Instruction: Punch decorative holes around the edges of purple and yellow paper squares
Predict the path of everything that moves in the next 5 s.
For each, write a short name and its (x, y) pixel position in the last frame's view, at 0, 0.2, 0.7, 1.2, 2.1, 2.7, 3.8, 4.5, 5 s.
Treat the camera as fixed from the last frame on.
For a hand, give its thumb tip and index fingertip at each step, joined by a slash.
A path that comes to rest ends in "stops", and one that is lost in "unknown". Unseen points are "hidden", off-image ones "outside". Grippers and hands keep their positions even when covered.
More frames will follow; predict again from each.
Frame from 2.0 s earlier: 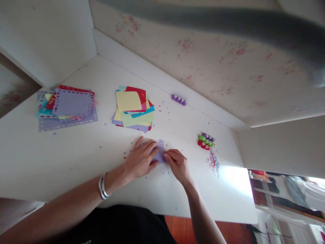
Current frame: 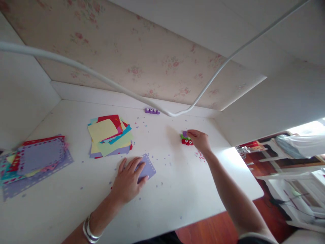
purple paper square: (145, 169) (145, 168) (144, 168) (142, 169) (139, 163) stops
small purple craft punch: (158, 112) (158, 112) (158, 112) (159, 114) (156, 157) (154, 158) stops
left hand: (146, 175)/(147, 165) (146, 175)/(147, 164) (145, 172)/(147, 163) (139, 168)/(138, 156) (136, 160)/(135, 160) stops
right hand: (188, 133)/(186, 132) (187, 128)/(185, 127) (177, 122)/(174, 120) (160, 116)/(158, 112) (158, 159)/(159, 156) (154, 160)/(157, 157) (153, 159)/(156, 158) stops

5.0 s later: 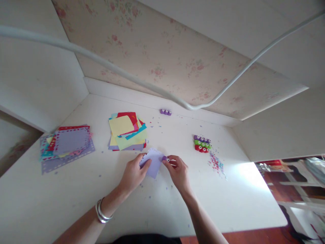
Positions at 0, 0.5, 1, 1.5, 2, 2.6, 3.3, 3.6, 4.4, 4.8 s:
left hand: (150, 160)/(149, 156) (151, 160)/(149, 157) (152, 161)/(150, 158) (150, 160)/(148, 157) (150, 160)/(148, 157) (150, 161)/(149, 157) (150, 161)/(148, 157) (150, 161)/(148, 157) (153, 162)/(151, 158) (153, 168)/(151, 153)

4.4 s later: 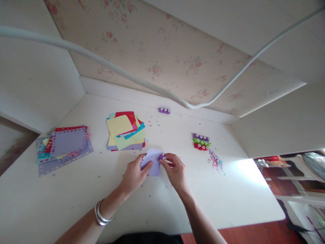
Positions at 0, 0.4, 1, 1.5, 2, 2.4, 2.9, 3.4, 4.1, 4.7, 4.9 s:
purple paper square: (152, 162) (153, 166) (154, 170) stops
small purple craft punch: (162, 158) (162, 161) (162, 161) (162, 161) (162, 161) (161, 161) (163, 161) (172, 164) (212, 133) (205, 134) (205, 134)
left hand: (152, 161)/(149, 157) (152, 167)/(150, 152) (155, 173)/(157, 163) (156, 173)/(157, 164) (155, 174)/(157, 164) (156, 174)/(157, 164) (156, 174)/(157, 165) (156, 174)/(158, 166) (154, 171)/(158, 165) stops
right hand: (162, 160)/(164, 158) (162, 163)/(163, 160) (164, 160)/(162, 160) (164, 159)/(162, 159) (163, 155)/(160, 153) (162, 156)/(159, 152) (164, 156)/(161, 151) (174, 163)/(173, 159) (214, 133)/(212, 132) (210, 128)/(206, 126) (191, 119)/(189, 117)

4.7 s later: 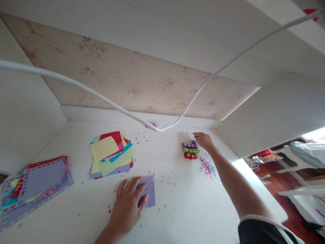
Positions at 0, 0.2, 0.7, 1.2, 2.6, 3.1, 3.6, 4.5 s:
purple paper square: (145, 191) (145, 192) (143, 192) (144, 191) (144, 195) (143, 195) (145, 198) (145, 201)
small purple craft punch: hidden hidden (155, 130) (159, 173) (156, 180) (154, 182) (151, 185) (151, 184)
left hand: (144, 194)/(147, 185) (143, 194)/(147, 185) (140, 192)/(143, 180) (141, 189)/(143, 175) (142, 188)/(142, 180) (142, 188)/(142, 180) (145, 191)/(145, 179) (147, 194)/(150, 189)
right hand: (195, 136)/(193, 134) (177, 130)/(174, 128) (156, 130)/(154, 129) (162, 175)/(159, 170) (158, 183)/(158, 177) (157, 185)/(156, 180) (155, 189)/(152, 185) (156, 190)/(151, 184)

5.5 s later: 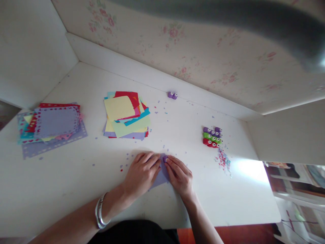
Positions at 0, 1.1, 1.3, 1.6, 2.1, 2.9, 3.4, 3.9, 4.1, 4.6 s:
purple paper square: (158, 172) (160, 175) (160, 174) (160, 173) (160, 170) (157, 169) (155, 171) (152, 163) (152, 159) (156, 165)
small purple craft punch: (165, 159) (164, 158) (171, 158) (188, 160) (218, 134) (215, 127) stops
small purple craft punch: (175, 96) (175, 96) (175, 96) (175, 96) (175, 96) (175, 96) (175, 96) (175, 96) (174, 102) (173, 148)
left hand: (160, 167)/(165, 163) (160, 169)/(162, 166) (160, 170)/(163, 166) (159, 169)/(164, 166) (159, 167)/(160, 155) (156, 165)/(159, 154) (155, 160)/(157, 158) (150, 155)/(157, 154) (149, 156)/(152, 152) (154, 159)/(157, 157)
right hand: (169, 167)/(166, 160) (167, 165)/(163, 166) (174, 165)/(172, 160) (191, 165)/(190, 157) (223, 138)/(220, 133) (216, 122)/(212, 118) (178, 104)/(177, 95) (175, 98)/(172, 95) (174, 102)/(172, 101) (175, 153)/(176, 146)

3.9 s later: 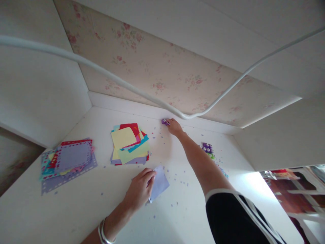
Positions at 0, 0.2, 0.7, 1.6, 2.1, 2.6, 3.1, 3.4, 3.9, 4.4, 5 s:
purple paper square: (156, 184) (155, 180) (159, 186) (160, 190) (159, 191) (161, 194) (162, 195) (162, 194) (163, 194) (163, 192) (162, 190)
small purple craft punch: (168, 123) (168, 128) (172, 168) (172, 177) (167, 181) (167, 182) (167, 181) (167, 181) (166, 180) (181, 175) (193, 165)
left hand: (153, 177)/(159, 175) (153, 177)/(155, 174) (157, 180)/(160, 178) (158, 184)/(161, 181) (158, 184)/(161, 182) (160, 188)/(162, 184) (161, 189)/(163, 186) (161, 189)/(163, 186) (160, 189)/(164, 187) (160, 188)/(164, 186) (160, 186)/(162, 179)
right hand: (168, 124)/(166, 122) (167, 128)/(166, 127) (174, 171)/(174, 166) (173, 181)/(172, 176) (170, 186)/(167, 181) (171, 187)/(167, 181) (171, 188)/(167, 181) (171, 188)/(166, 181) (170, 185)/(164, 185) (183, 179)/(181, 170) (197, 166)/(194, 164)

